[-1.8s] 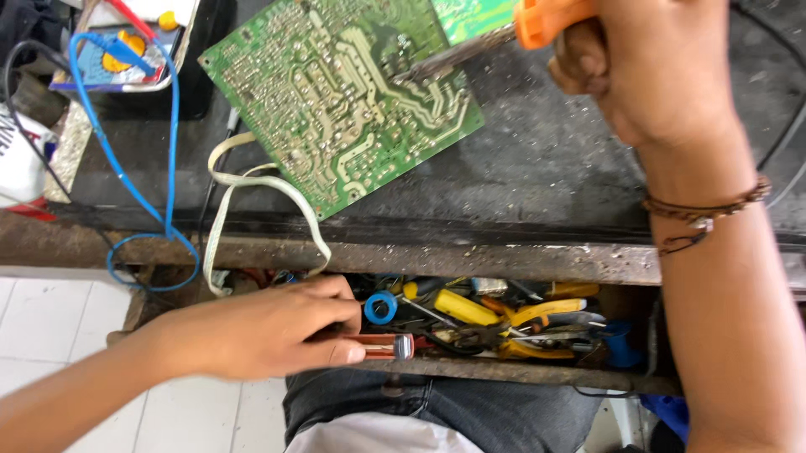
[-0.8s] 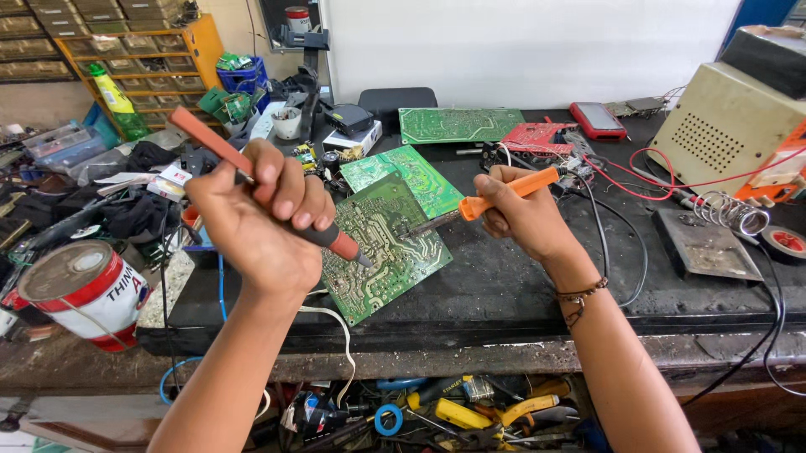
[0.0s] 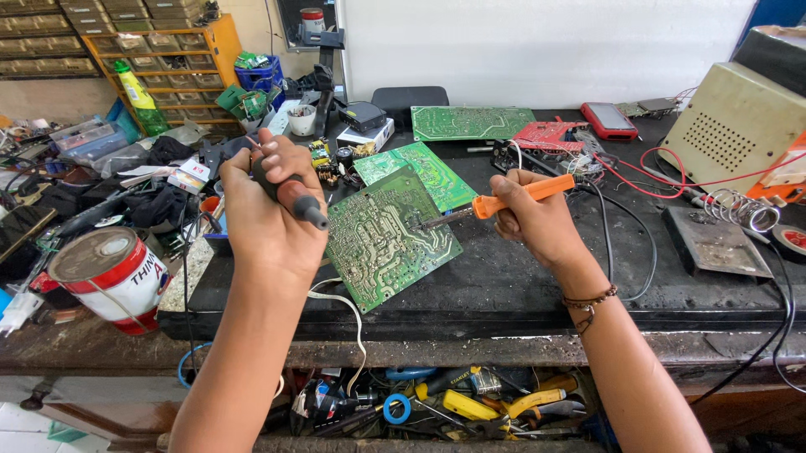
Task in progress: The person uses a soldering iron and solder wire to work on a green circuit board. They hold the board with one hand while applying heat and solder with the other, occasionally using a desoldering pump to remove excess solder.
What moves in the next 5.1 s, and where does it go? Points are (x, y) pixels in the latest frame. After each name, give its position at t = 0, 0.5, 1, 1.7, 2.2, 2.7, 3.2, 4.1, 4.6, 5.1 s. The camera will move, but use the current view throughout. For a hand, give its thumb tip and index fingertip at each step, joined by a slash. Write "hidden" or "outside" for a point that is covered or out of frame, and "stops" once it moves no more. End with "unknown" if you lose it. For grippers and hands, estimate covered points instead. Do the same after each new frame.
orange soldering iron: (499, 203) (498, 209) (501, 208) (500, 209) (501, 210) (507, 207) (519, 200) (507, 206) (502, 206) (476, 202)
red-orange desoldering pump: (283, 185) (249, 193) (329, 236) (337, 236) (340, 236) (366, 216) (332, 206) (220, 260) (236, 267) (231, 274)
left hand: (248, 144)/(260, 132) (264, 198)/(220, 157) (346, 234)/(327, 218) (356, 234)/(343, 219) (362, 232)/(350, 222) (391, 213)/(383, 202) (311, 235)/(346, 218) (173, 242)/(206, 212) (201, 239)/(230, 227) (200, 243)/(201, 243)
right hand: (494, 179)/(511, 205) (497, 181)/(497, 205) (498, 183)/(499, 206) (499, 182)/(501, 206) (497, 183)/(496, 204) (509, 179)/(504, 200) (520, 174)/(534, 203) (510, 180)/(522, 208) (506, 182)/(509, 204) (464, 253)/(467, 231)

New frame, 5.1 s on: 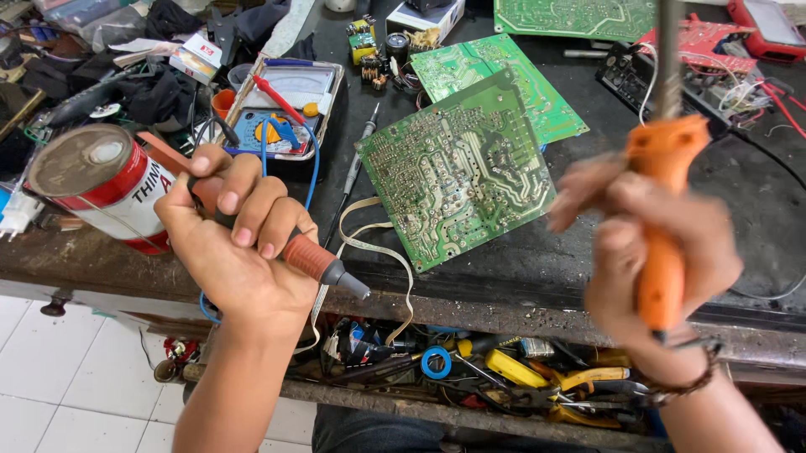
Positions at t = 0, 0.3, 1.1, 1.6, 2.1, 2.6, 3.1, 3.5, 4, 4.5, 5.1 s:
orange soldering iron: (665, 157) (547, 290) (571, 269) (588, 264) (660, 272) (691, 136) (678, 165) (680, 174) (666, 166) (625, 158) (613, 161)
red-orange desoldering pump: (252, 220) (326, 230) (343, 229) (356, 224) (325, 208) (372, 144) (390, 213) (408, 239) (379, 179) (372, 158) (373, 156)
dark green square circuit board: (456, 171) (456, 171) (456, 171) (456, 171) (456, 171) (450, 176) (462, 180) (467, 186) (452, 173) (445, 167) (444, 167)
left hand: (206, 172)/(206, 174) (281, 172)/(281, 178) (294, 176)/(299, 181) (302, 178)/(315, 183) (276, 136)/(281, 147) (432, 166)/(392, 112) (451, 208)/(418, 151) (458, 210)/(429, 167) (439, 196)/(396, 144) (429, 183)/(392, 127) (428, 185)/(388, 138)
right hand: (622, 241)/(628, 202) (455, 361)/(469, 357) (486, 332)/(515, 340) (507, 308)/(543, 337) (673, 378)/(613, 286) (723, 113)/(713, 141) (718, 133)/(685, 165) (723, 137)/(690, 167) (717, 128)/(676, 163) (646, 131)/(642, 162) (628, 134)/(635, 165)

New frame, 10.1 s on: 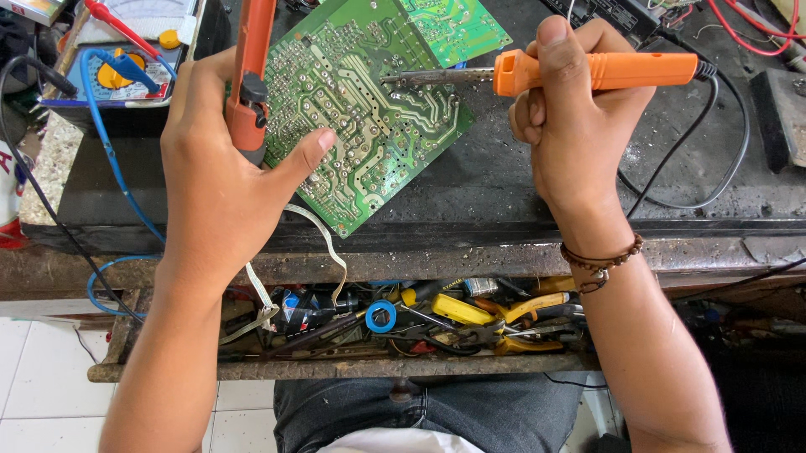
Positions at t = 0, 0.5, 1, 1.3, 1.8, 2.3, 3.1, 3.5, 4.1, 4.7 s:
orange soldering iron: (534, 73) (535, 75) (533, 72) (531, 73) (531, 71) (532, 70) (530, 75) (540, 55) (530, 70) (511, 71)
red-orange desoldering pump: (249, 99) (250, 98) (250, 98) (249, 97) (251, 96) (250, 96) (244, 99) (186, 69) (239, 97) (253, 110)
dark green square circuit board: (358, 106) (359, 106) (356, 107) (356, 107) (356, 108) (354, 108) (349, 110) (356, 101) (352, 127) (358, 136)
left hand: (328, 130)/(261, 70) (328, 131)/(263, 69) (328, 133)/(265, 60) (326, 133)/(264, 58) (326, 133)/(264, 58) (324, 134)/(262, 57) (283, 107)/(220, 25) (236, 76)/(211, 55) (301, 123)/(242, 59) (315, 137)/(274, 148)
right hand: (556, 28)/(557, 78) (557, 30)/(560, 86) (555, 22)/(554, 82) (556, 24)/(558, 86) (554, 23)/(553, 84) (555, 21)/(556, 83) (550, 25)/(556, 83) (563, 7)/(562, 72) (550, 23)/(550, 81) (520, 48)/(525, 78)

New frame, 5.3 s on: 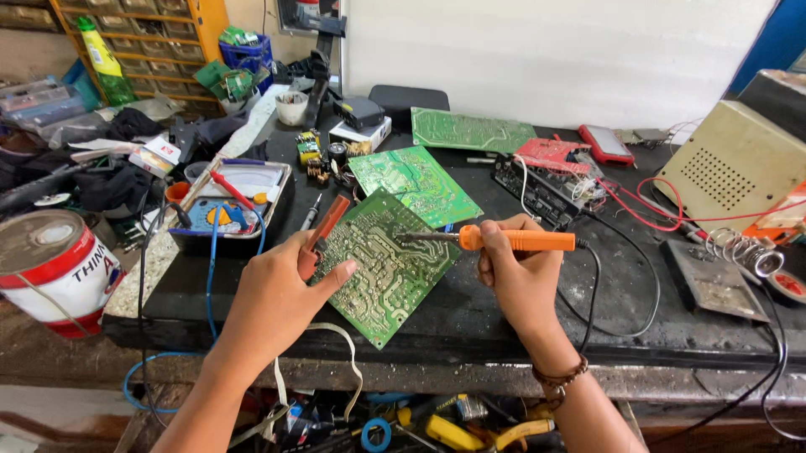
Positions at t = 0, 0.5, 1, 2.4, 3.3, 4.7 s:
left hand: (352, 263)/(319, 271) (353, 262)/(331, 244) (354, 262)/(327, 258) (356, 258)/(322, 243) (355, 257)/(322, 241) (355, 261)/(327, 248)

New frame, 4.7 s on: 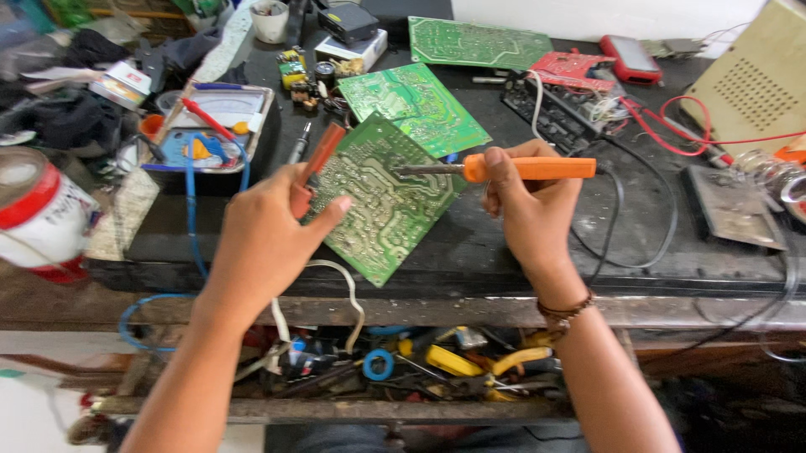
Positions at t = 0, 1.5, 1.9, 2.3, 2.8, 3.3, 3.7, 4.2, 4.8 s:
red-orange desoldering pump: (310, 182) (300, 181) (302, 177) (305, 175) (299, 173) stops
left hand: (344, 195)/(313, 180) (341, 197)/(316, 192) (340, 194)/(315, 186) (340, 193)/(316, 185) (336, 190)/(312, 170) (335, 185)/(305, 167) stops

